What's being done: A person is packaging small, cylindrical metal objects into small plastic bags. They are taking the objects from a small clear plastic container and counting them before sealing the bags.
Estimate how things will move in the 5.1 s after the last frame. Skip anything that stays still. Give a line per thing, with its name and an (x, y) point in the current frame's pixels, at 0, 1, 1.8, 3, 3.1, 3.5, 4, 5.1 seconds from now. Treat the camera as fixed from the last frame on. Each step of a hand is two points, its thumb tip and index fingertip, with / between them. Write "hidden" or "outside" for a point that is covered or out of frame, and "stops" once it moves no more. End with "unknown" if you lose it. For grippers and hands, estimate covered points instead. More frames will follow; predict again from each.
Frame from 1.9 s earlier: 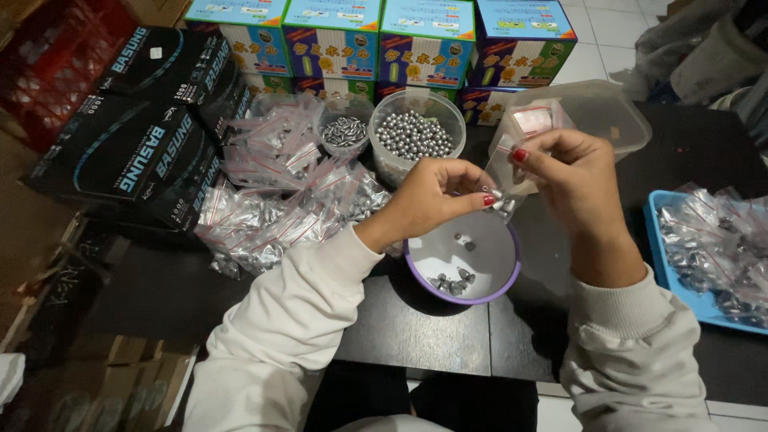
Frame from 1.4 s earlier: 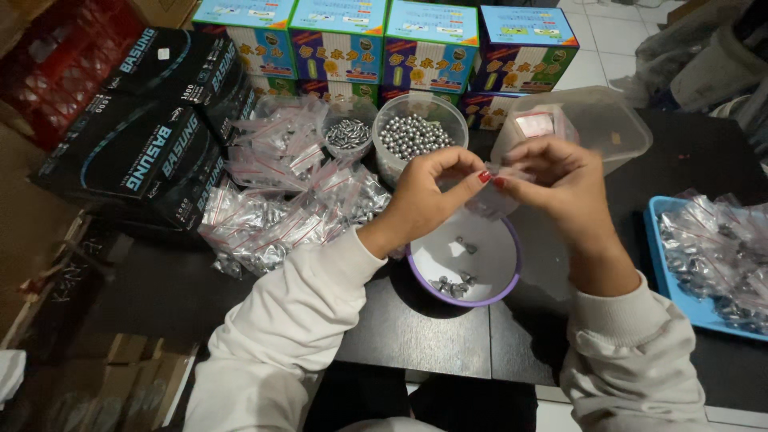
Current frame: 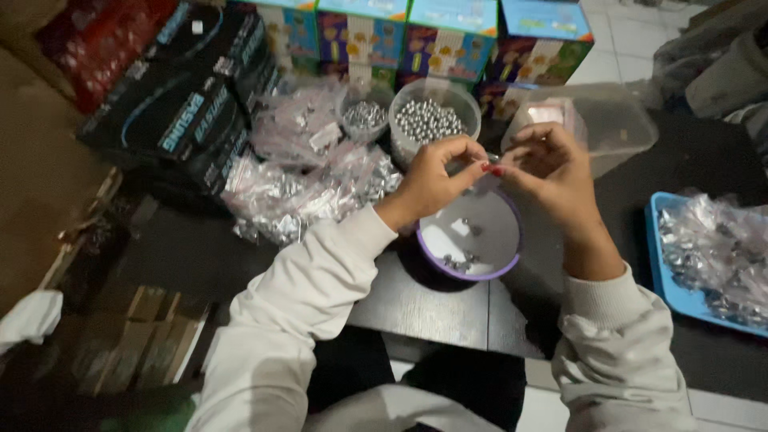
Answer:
small clear zip bag with red stripe: (492, 175) (468, 198) (358, 159) hidden hidden hidden hidden hidden
small clear zip bag with red stripe: hidden hidden (414, 202) (453, 197) (460, 194) (490, 176) (486, 166) (466, 194)
left hand: (486, 164)/(487, 164) (467, 196)/(462, 199) (368, 171)/(362, 174) (446, 196)/(447, 197) (455, 198)/(453, 201) (479, 178)/(479, 167) (476, 188)/(470, 191) (457, 204)/(448, 209)
right hand: (496, 171)/(517, 141) (470, 199)/(478, 200) (476, 232)/(471, 217) (460, 209)/(462, 193) (465, 202)/(469, 179) (489, 193)/(502, 172) (474, 199)/(504, 184) (478, 197)/(485, 200)

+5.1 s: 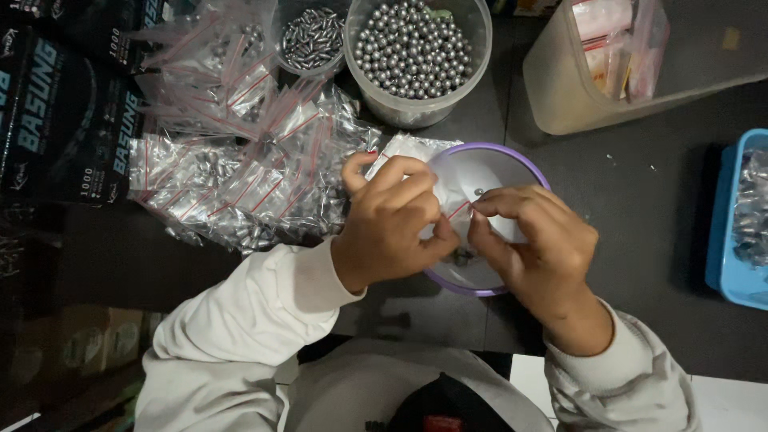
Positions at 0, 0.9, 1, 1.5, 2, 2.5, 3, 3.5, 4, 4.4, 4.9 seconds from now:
small clear zip bag with red stripe: (451, 202) (389, 161) (393, 153) (384, 157) (409, 162) (424, 184) (424, 189) (429, 196) (422, 198) (424, 195) (410, 186)
small silver metal piece: hidden hidden hidden hidden hidden (472, 149) (459, 175) (446, 183) hidden hidden hidden
left hand: (440, 213)/(425, 225) (396, 192)/(413, 103) (397, 173)/(412, 108) (407, 180)/(420, 107) (443, 195)/(427, 110) (455, 212)/(438, 126) (453, 216)/(441, 140) (459, 224)/(441, 151) (455, 214)/(436, 149) (438, 224)/(453, 149) (393, 181)/(459, 154)
right hand: (469, 209)/(479, 217) (466, 266)/(453, 239) (460, 264)/(437, 246) (438, 230)/(431, 206) (444, 221)/(439, 214) (487, 154)/(466, 152) (458, 177)/(464, 165) (446, 189)/(443, 177) (464, 180)/(457, 164) (507, 184)/(501, 186) (472, 212)/(462, 196)

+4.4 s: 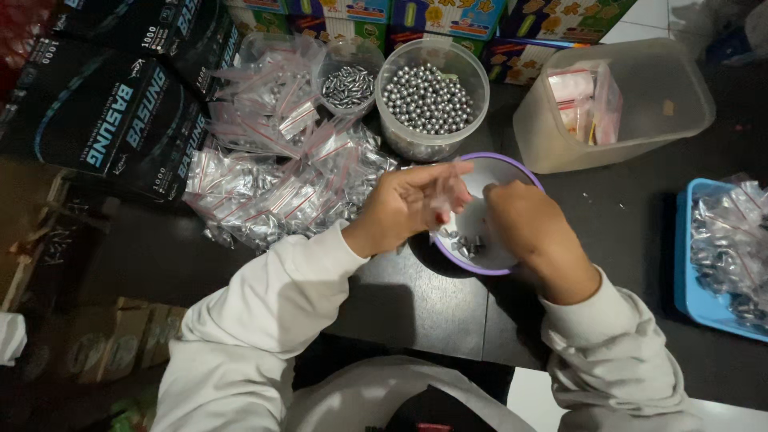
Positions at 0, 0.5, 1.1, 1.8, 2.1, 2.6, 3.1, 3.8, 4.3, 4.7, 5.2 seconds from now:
small clear zip bag with red stripe: (443, 197) (433, 187) (428, 185) (429, 183) (447, 199) (426, 182) (424, 185) (435, 195) (432, 195) stops
left hand: (454, 218)/(465, 165) (422, 179)/(471, 167) (420, 187)/(465, 165) (417, 171)/(466, 167) (435, 201)/(476, 186) (410, 166)/(465, 170) (415, 171)/(466, 171) (429, 194)/(472, 178) (427, 184)/(469, 174) stops
right hand: (505, 206)/(499, 208) (482, 205)/(474, 193) (481, 195)/(476, 194) (475, 210)/(470, 206) (481, 184)/(493, 168) (453, 241)/(456, 231) (452, 231)/(458, 206) (482, 184)/(486, 186) (459, 237)/(461, 229) (463, 215)/(460, 205) (459, 215)/(464, 207)

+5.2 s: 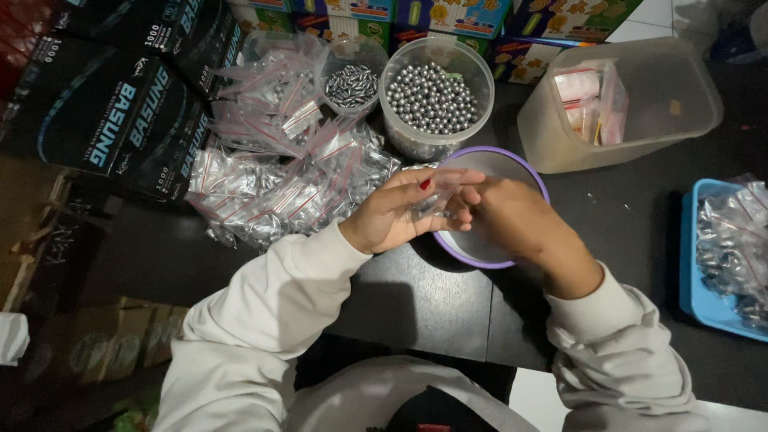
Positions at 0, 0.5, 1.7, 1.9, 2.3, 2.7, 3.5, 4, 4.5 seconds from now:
small clear zip bag with red stripe: (437, 196) (457, 209) (430, 186) (431, 188) (454, 207) (448, 213) (460, 211) (453, 201) (457, 191)
left hand: (431, 184)/(474, 175) (444, 210)/(482, 205) (413, 160)/(471, 171) (413, 159)/(471, 169) (439, 196)/(485, 191) (444, 198)/(485, 197) (461, 202)/(458, 197) (459, 196)/(455, 196) (462, 188)/(458, 192)
right hand: (465, 217)/(470, 209) (478, 195)/(480, 190) (463, 236)/(469, 224) (461, 234)/(468, 225) (489, 180)/(498, 160) (470, 220)/(467, 193) (465, 208)/(471, 208) (466, 199)/(470, 193) (460, 192)/(466, 190)

